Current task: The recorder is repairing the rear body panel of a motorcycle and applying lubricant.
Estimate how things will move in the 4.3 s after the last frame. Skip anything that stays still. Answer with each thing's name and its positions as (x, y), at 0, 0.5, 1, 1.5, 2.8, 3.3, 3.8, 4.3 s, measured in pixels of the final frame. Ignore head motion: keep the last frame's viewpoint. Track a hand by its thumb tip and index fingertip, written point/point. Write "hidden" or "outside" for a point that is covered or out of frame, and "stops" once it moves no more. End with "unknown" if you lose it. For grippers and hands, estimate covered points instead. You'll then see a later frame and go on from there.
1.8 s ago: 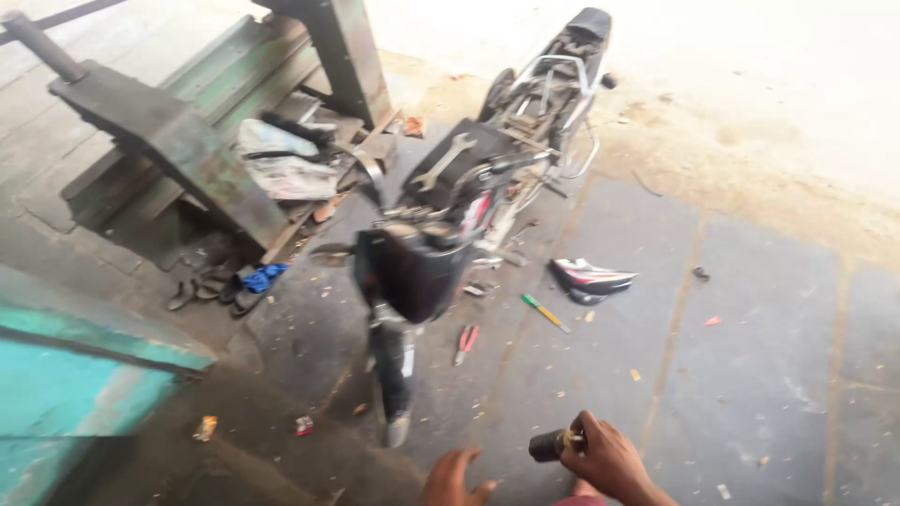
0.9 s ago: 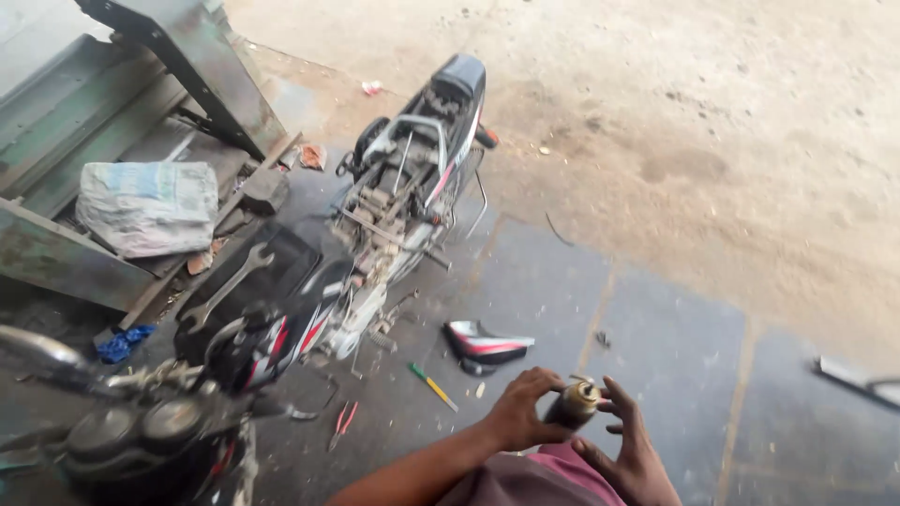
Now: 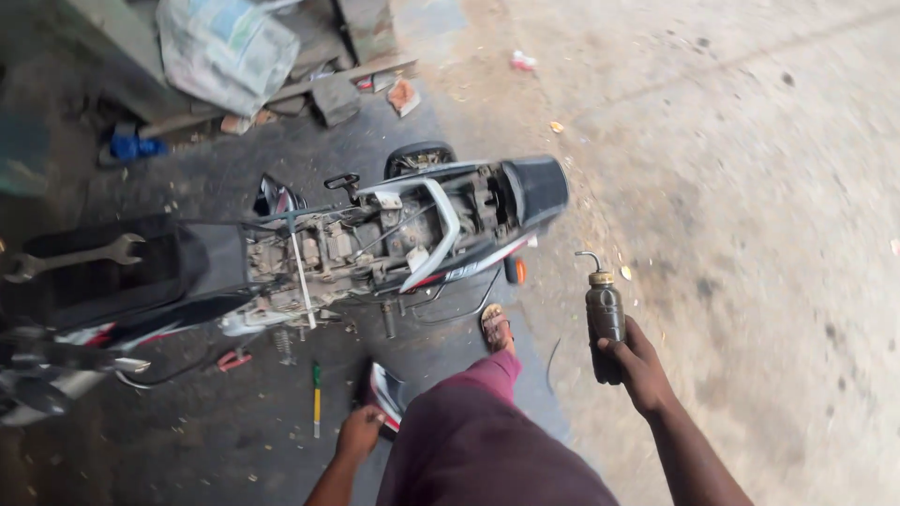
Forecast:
dark oil bottle with yellow cap and bent spout: (606, 327) (539, 158) (506, 146) (506, 143) (512, 135) (503, 177) (503, 193) (507, 186)
left hand: (385, 410)/(382, 413) (455, 371)/(462, 382) (593, 428)/(612, 427) (620, 433)/(620, 428) (663, 374)/(667, 373) (666, 354)/(669, 355) (683, 346)/(689, 345) (676, 345)/(679, 346)
right hand: (601, 340)/(598, 325) (550, 173)/(545, 145) (526, 154)/(504, 134) (528, 154)/(502, 130) (536, 137)/(502, 125) (526, 170)/(490, 168) (526, 186)/(488, 186) (532, 179)/(491, 179)

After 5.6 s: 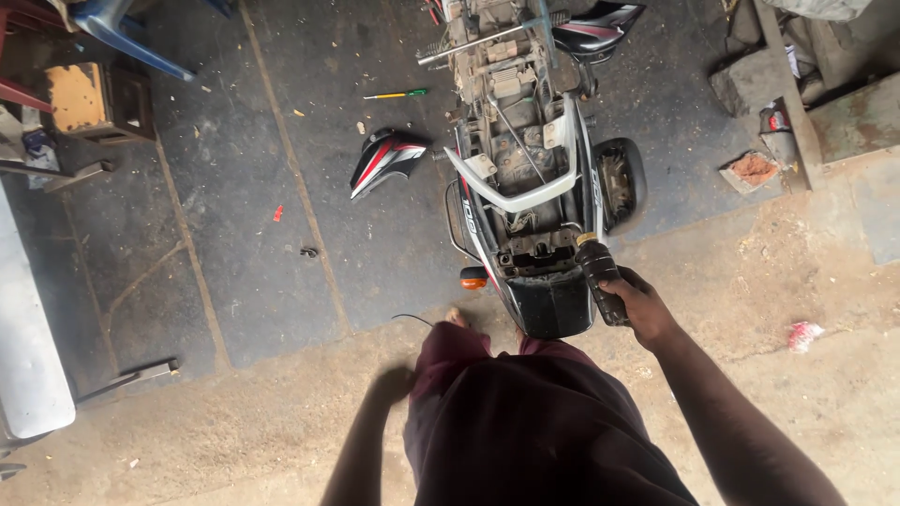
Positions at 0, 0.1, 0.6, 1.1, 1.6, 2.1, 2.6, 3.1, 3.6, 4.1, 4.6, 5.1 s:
dark oil bottle with yellow cap and bent spout: (602, 280) (610, 279) (645, 310) (659, 283) (507, 297) (448, 330) (438, 331) (442, 337) (446, 343) (453, 343) (588, 327) (660, 420)
silver U-shaped motorcycle grab rail: (540, 195) (540, 195) (545, 191) (489, 238) (409, 449) (392, 494) (382, 488) (373, 485) (374, 487) (375, 479) outside (299, 503)
left hand: (424, 374)/(421, 382) (442, 295)/(437, 292) (495, 180)/(477, 196) (427, 171)/(419, 191) (363, 322)/(382, 343) (349, 363)/(386, 374) (347, 360)/(388, 371) (340, 358)/(380, 367) (340, 360)/(377, 373) (336, 356)/(367, 367) (333, 378)/(333, 365) (331, 423)/(313, 375)
right hand: (607, 284)/(601, 272) (613, 284)/(607, 271) (651, 317)/(643, 310) (664, 295)/(658, 279) (512, 312)/(503, 270) (454, 351)/(443, 309) (442, 359)/(439, 309) (453, 364)/(443, 305) (452, 374)/(448, 306) (467, 363)/(451, 307) (603, 355)/(577, 300) (694, 466)/(622, 377)

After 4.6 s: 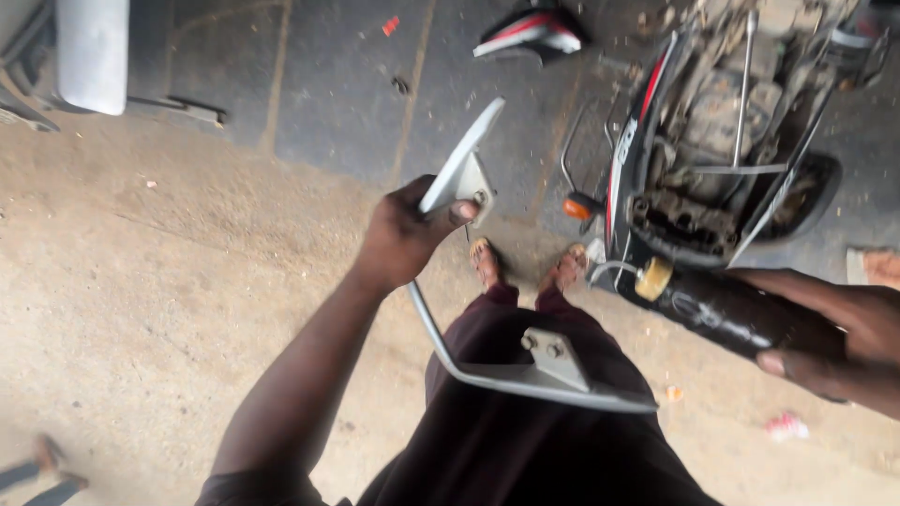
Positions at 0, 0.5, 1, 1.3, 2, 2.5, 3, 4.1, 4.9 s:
dark oil bottle with yellow cap and bent spout: (738, 318) (765, 418) (765, 342) (745, 289) (755, 250) (756, 251) (728, 272) (686, 306) (682, 329)
silver U-shaped motorcycle grab rail: (435, 335) (448, 338) (447, 280) (436, 266) (441, 264) (434, 273) (433, 274) (430, 284) (429, 291)
left hand: (476, 212)/(461, 199) (488, 257)/(470, 196) (467, 193)/(446, 157) (464, 162)/(439, 147) (457, 156)/(442, 151) (448, 163)/(428, 164) (443, 172)/(429, 152) (452, 195)/(435, 165) (434, 207)/(421, 170)
right hand: (745, 353)/(738, 286) (782, 501)/(740, 383) (778, 446)/(733, 343) (752, 396)/(703, 309) (720, 372)/(683, 294) (712, 377)/(667, 296) (706, 387)/(656, 303) (671, 402)/(648, 316) (667, 415)/(635, 329)

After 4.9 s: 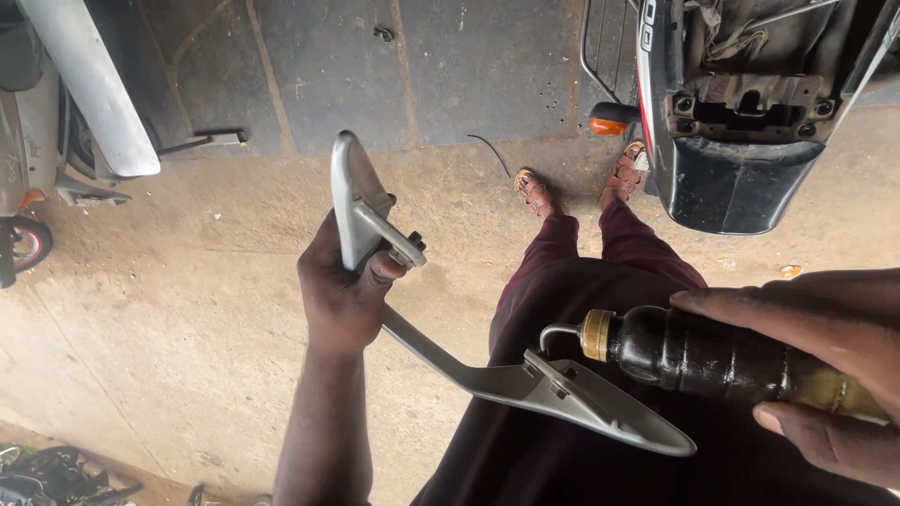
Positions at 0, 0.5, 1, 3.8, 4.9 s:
dark oil bottle with yellow cap and bent spout: (731, 363) (738, 361) (775, 338) outside hidden
silver U-shaped motorcycle grab rail: (426, 351) (429, 349) (436, 332) hidden (678, 242)
left hand: (398, 267)/(384, 208) (393, 265)/(379, 209) (390, 256)/(384, 206) (456, 174)/(453, 188) (633, 143)/(637, 163)
right hand: (753, 397)/(696, 296) (755, 392)/(702, 293) (755, 385)/(702, 277) (846, 157)/(879, 153) (761, 195)/(786, 169)

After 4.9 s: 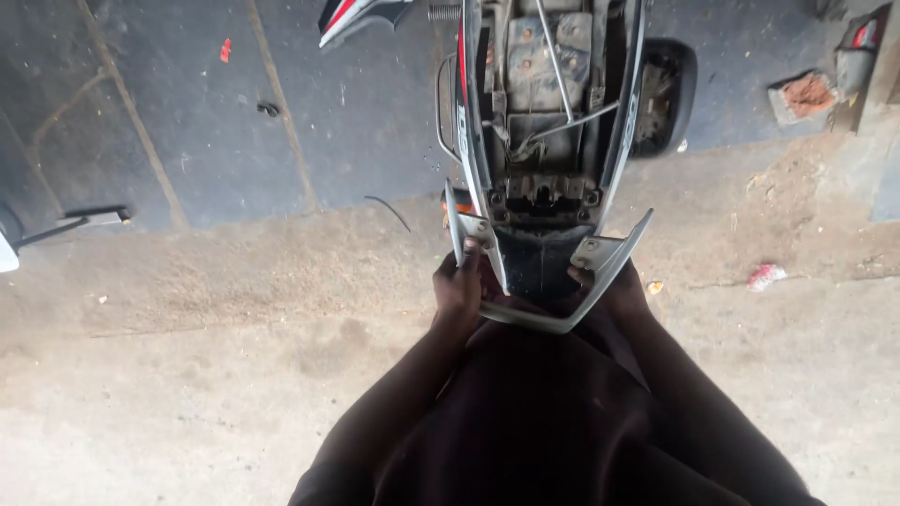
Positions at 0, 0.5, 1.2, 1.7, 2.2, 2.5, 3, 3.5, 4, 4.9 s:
silver U-shaped motorcycle grab rail: (525, 319) (546, 282) (546, 273) (548, 269) stops
left hand: (471, 243)/(482, 253) (493, 216)/(491, 232) (500, 214)/(494, 239) (503, 213)/(488, 237) (497, 236)/(498, 231) stops
right hand: (582, 271)/(598, 247) (622, 213)/(631, 190) (596, 207)/(607, 181) (598, 205)/(605, 194) (592, 187)/(610, 191) (589, 205)/(607, 190) (588, 196)/(609, 200) (595, 226)/(592, 210) (588, 222)/(596, 214) (587, 223)/(599, 209)

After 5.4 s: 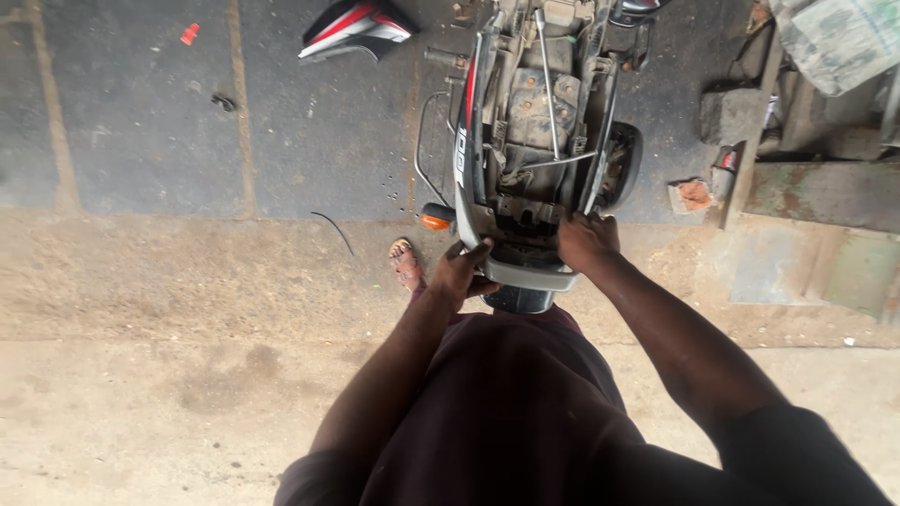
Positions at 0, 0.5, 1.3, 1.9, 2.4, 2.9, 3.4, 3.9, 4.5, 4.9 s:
right hand: (558, 241)/(564, 214) (564, 248)/(572, 227) (566, 250)/(568, 236) (563, 247)/(569, 238) (556, 239)/(570, 247) (556, 236)/(576, 249) (562, 246)/(568, 246) (557, 249)/(565, 252) (562, 237)/(572, 233) (562, 230)/(575, 225)

